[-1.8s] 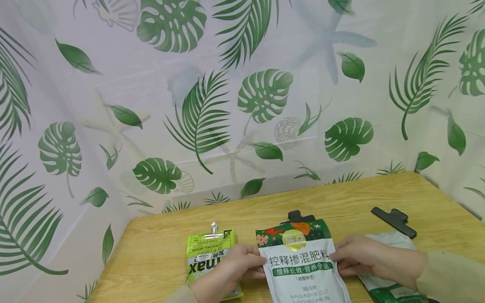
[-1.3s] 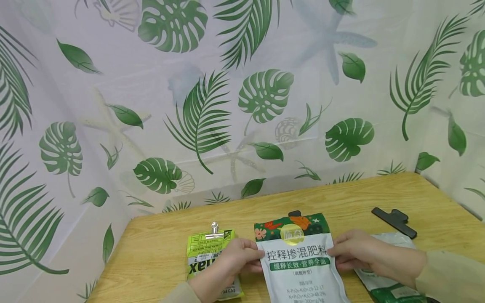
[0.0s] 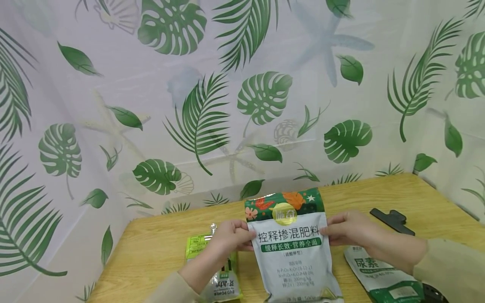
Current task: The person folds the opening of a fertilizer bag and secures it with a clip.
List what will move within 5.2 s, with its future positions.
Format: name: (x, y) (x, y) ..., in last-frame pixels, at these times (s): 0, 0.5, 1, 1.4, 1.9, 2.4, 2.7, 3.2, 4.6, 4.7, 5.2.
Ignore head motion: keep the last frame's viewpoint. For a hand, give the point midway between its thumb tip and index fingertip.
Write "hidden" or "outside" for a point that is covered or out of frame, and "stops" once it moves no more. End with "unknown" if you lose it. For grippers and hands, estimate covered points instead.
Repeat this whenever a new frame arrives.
white and green fertilizer bag with flower print: (293, 250) (290, 246) (287, 239) (285, 237) stops
left hand: (263, 227) (259, 225) (256, 222) (253, 221) (252, 223) (254, 224) (254, 223) (250, 219) (244, 206) stops
right hand: (320, 225) (320, 221) (320, 219) (318, 219) (318, 219) (317, 212) (318, 205) (318, 201) (318, 194) stops

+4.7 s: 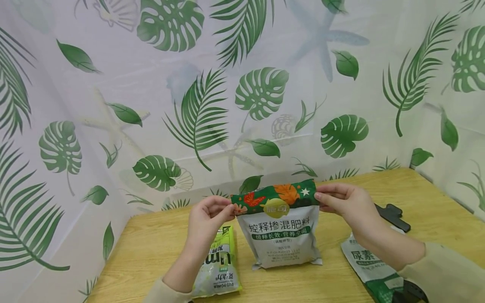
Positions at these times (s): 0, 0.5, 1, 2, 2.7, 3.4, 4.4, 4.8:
left hand: (242, 201) (242, 201) (248, 202) (250, 205) (249, 206) (252, 208) (261, 208) (260, 205)
right hand: (314, 188) (314, 189) (313, 188) (312, 190) (312, 194) (312, 195) (304, 196) (302, 197)

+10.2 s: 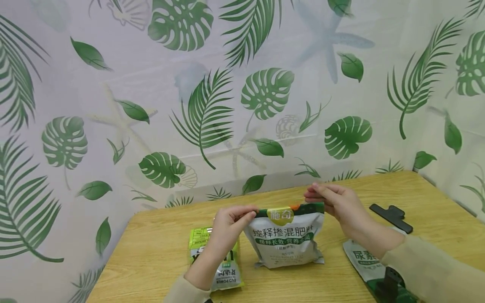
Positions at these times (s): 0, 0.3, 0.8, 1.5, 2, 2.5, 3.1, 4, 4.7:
right hand: (310, 183) (312, 181) (309, 179) (306, 186) (309, 190) (310, 191) (305, 195) (298, 201) (299, 205)

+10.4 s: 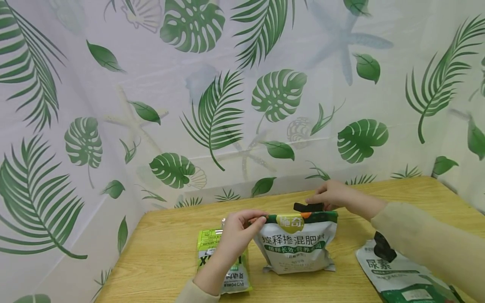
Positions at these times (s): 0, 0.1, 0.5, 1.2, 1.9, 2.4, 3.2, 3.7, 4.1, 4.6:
black plastic bag clip: (313, 208) (313, 208) (312, 208) (314, 201) (314, 197) (315, 193) (308, 198) (303, 204) (302, 209) (299, 207)
right hand: (312, 199) (311, 200) (310, 200) (308, 189) (309, 185) (308, 182) (301, 189) (296, 194) (295, 199) (292, 199)

